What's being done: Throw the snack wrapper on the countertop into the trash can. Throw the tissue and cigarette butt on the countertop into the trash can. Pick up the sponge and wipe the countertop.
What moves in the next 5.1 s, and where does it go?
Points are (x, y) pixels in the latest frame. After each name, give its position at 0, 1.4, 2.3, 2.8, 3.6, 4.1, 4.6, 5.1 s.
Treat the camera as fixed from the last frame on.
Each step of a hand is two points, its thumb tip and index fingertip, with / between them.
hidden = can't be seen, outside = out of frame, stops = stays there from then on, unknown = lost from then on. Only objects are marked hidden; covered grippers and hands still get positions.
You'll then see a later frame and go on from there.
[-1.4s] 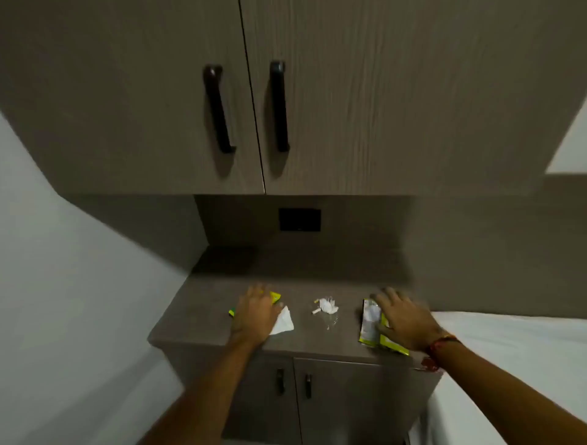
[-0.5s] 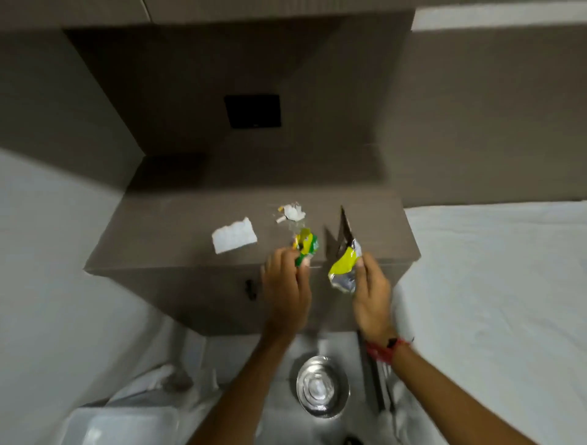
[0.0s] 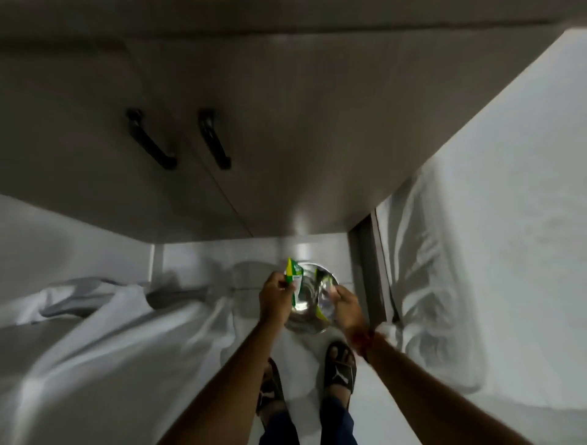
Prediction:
green and yellow snack wrapper: (293, 277) (286, 301) stops
yellow and silver snack wrapper: (325, 299) (312, 290) stops
crumpled white tissue: hidden outside (285, 216) stops
left hand: (296, 285)/(291, 287) outside (293, 313)/(297, 300) (208, 109)/(220, 93) outside (278, 244)/(282, 254) (285, 305)/(285, 299) (65, 358)/(70, 333)
right hand: (333, 294)/(321, 297) outside (320, 306)/(319, 293) (274, 153)/(253, 151) outside (308, 255)/(303, 253) (326, 306)/(321, 303) (170, 360)/(142, 339)

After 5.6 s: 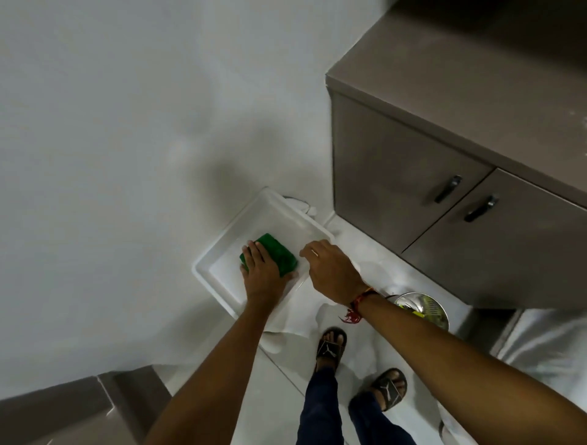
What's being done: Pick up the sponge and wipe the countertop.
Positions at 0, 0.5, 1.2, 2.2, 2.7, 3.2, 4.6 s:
green sponge: (272, 254) (340, 226) (383, 311) hidden hidden outside (398, 265)
round metal trash can: (419, 314) (419, 314) (415, 321) hidden hidden (524, 274) (446, 307)
left hand: (297, 271)/(257, 244) (344, 243)/(340, 217) (367, 325)/(384, 304) unknown
right hand: (317, 266)/(305, 257) (371, 267)/(367, 251) (400, 351)/(404, 345) unknown

